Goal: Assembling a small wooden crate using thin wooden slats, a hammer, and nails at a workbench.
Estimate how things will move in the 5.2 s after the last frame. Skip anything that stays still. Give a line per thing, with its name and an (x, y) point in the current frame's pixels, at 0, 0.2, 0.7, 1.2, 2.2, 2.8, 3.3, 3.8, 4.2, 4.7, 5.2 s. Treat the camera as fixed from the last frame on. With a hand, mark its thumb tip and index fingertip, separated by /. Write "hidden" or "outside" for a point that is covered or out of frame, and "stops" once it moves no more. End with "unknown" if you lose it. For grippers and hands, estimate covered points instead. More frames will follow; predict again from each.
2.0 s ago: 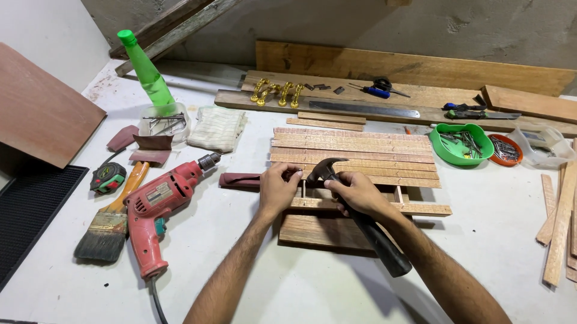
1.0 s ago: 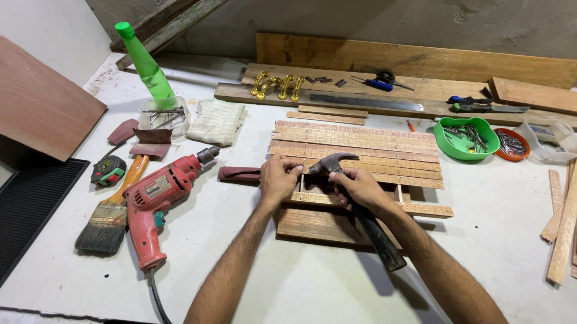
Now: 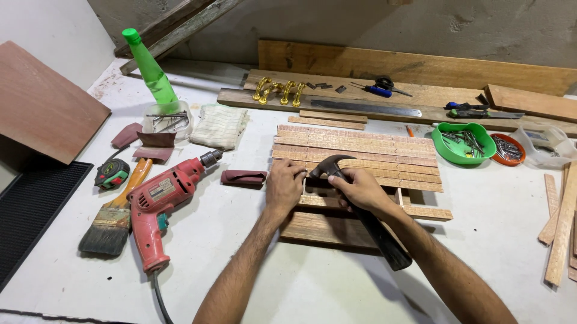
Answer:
claw hammer with black handle: (364, 214) (364, 203) (356, 206) (356, 202) (356, 207) (354, 207) (382, 214) (409, 225) (422, 220) (419, 220) (433, 210)
slatted wooden crate assembly: (358, 169) (358, 169) (358, 168) (358, 169) (358, 169) (357, 170) (357, 171) (354, 171) (329, 169) (329, 169) (317, 167)
left hand: (305, 174)/(303, 170) (306, 174)/(303, 169) (304, 172)/(304, 169) (304, 172)/(303, 169) (303, 173)/(303, 169) (303, 173)/(302, 169) (304, 170)/(302, 159) (348, 217)/(335, 201) (346, 204)/(327, 195) (345, 205)/(330, 197) (322, 204)/(308, 193)
right hand: (330, 178)/(331, 184) (327, 170)/(328, 169) (319, 171)/(324, 172) (320, 166)/(323, 169) (320, 170)/(323, 170) (320, 171)/(323, 172) (344, 178)/(349, 177) (369, 184)/(372, 184) (384, 179)/(389, 178) (386, 186)/(392, 179) (402, 175)/(414, 173)

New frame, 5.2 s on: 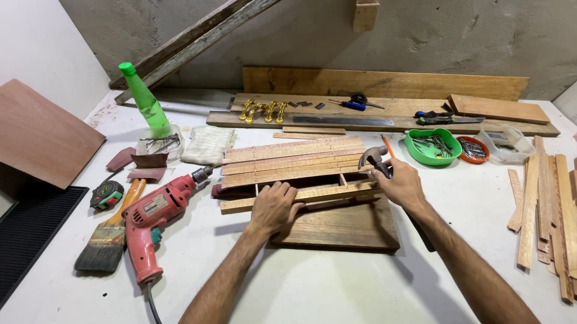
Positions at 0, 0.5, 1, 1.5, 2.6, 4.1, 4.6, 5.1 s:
claw hammer with black handle: (402, 200) (414, 216) (406, 204) (444, 218) stops
slatted wooden crate assembly: (296, 171) (297, 170) (289, 159) (289, 149) (121, 94) outside outside outside
left hand: (303, 206)/(289, 196) (304, 204)/(292, 186) (295, 187)/(286, 169) (284, 164)/(277, 145) (147, 182)/(125, 173) outside (14, 263)/outside (60, 225)/(20, 219)
right hand: (373, 172)/(384, 170) (393, 186)/(404, 186) (378, 178)/(390, 167) (335, 159)/(334, 143) (219, 120)/(217, 134) (32, 176)/(24, 170) (55, 176)/(50, 166) (86, 177)/(72, 155)

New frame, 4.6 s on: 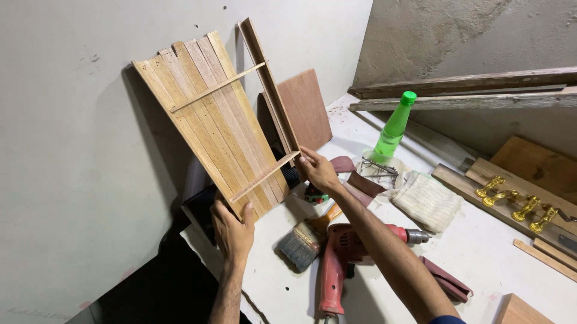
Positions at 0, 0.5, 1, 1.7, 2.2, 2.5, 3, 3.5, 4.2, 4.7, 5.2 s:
left hand: (251, 206)/(219, 195) (304, 210)/(290, 191) (429, 235)/(431, 210) outside outside outside outside outside outside outside outside
right hand: (301, 158)/(299, 147) (325, 175)/(325, 152) (450, 232)/(450, 200) outside outside outside outside outside outside outside outside

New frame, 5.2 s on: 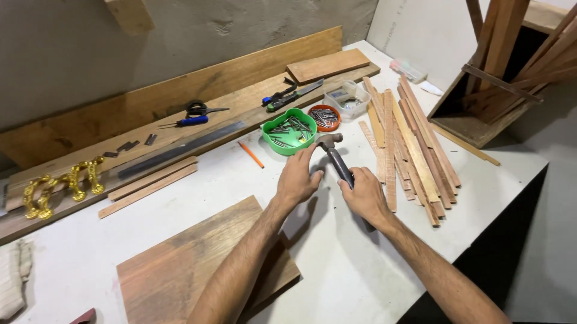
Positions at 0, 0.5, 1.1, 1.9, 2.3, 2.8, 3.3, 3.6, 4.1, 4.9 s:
thick rectangular wooden board: (206, 268) (206, 268) (215, 254) (215, 252) (204, 247) stops
thin wooden slat: (389, 149) (389, 149) (389, 149) (389, 149) (389, 149) (398, 149) (401, 141) (384, 123) (230, 213) (176, 265)
left hand: (321, 174)/(312, 144) (319, 181)/(310, 156) (238, 308)/(226, 245) (239, 311)/(230, 247) (320, 234)/(322, 210) (385, 188)/(384, 175) (386, 182)/(382, 174) (387, 181)/(388, 165) (262, 219)/(257, 201) (177, 276)/(168, 269)
right hand: (341, 182)/(349, 173) (336, 179)/(346, 171) (253, 232)/(256, 197) (252, 221)/(262, 190) (339, 190)/(338, 167) (388, 165)/(403, 153) (399, 154)/(404, 154) (401, 155)/(400, 152) (289, 217)/(281, 199) (228, 238)/(214, 229)

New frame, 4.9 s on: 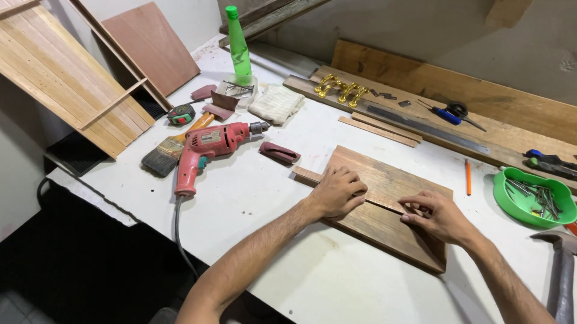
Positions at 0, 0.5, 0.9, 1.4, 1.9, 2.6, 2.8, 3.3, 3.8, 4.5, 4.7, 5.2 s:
thin wooden slat: (368, 195) (379, 199) (379, 199) (379, 199) (376, 194) (380, 204) (376, 202) (374, 204) (370, 205) stops
folded maroon sandpaper: (279, 153) (279, 153) (279, 153) (284, 143) (384, 187) (480, 243) (459, 234) (478, 240) (467, 245) (472, 248) (473, 249) (470, 241)
left hand: (363, 201)/(361, 192) (335, 178)/(334, 169) (281, 157)/(283, 152) (267, 155)/(270, 148) (358, 195)/(360, 190) (433, 226)/(436, 225) (434, 225)/(436, 224) (434, 228)/(435, 227) stops
right hand: (405, 220)/(401, 206) (371, 193)/(368, 181) (300, 167)/(301, 154) (285, 151)/(277, 135) (386, 199)/(375, 178) (482, 254)/(471, 232) (459, 242)/(451, 223) (469, 241)/(467, 230) (458, 245)/(461, 235) (462, 249)/(464, 237) (465, 251)/(464, 239) (461, 241)/(462, 232)

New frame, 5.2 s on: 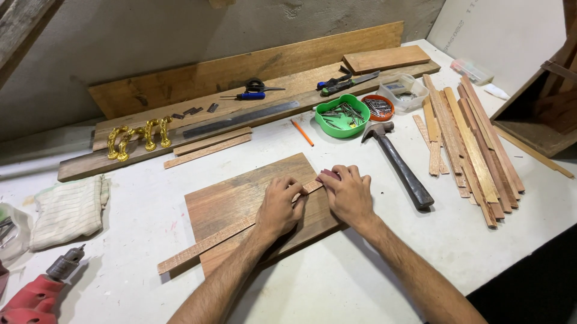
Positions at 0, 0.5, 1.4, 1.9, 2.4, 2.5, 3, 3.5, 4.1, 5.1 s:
thin wooden slat: (247, 224) (248, 229) (288, 211) (288, 211) (289, 208) (287, 208) (252, 224) (255, 233) (264, 193) (233, 196)
folded maroon sandpaper: (329, 176) (329, 178) (343, 178) (344, 179) (343, 178) (342, 177) (338, 174) (328, 174) (320, 177) (260, 182)
left hand: (305, 198)/(303, 196) (306, 199)/(305, 197) (315, 187)/(314, 187) (315, 188)/(315, 189) (318, 191)/(316, 186) (316, 191)/(317, 187) (306, 187)/(307, 185) (307, 187)/(310, 187) (263, 192)/(260, 187) (182, 206)/(153, 192)
right hand: (325, 186)/(321, 178) (326, 186)/(321, 180) (340, 189)/(335, 181) (339, 189)/(336, 180) (340, 189)/(336, 180) (339, 188)/(336, 179) (334, 186)/(329, 177) (325, 184)/(321, 174) (320, 187)/(314, 178) (265, 193)/(252, 186)

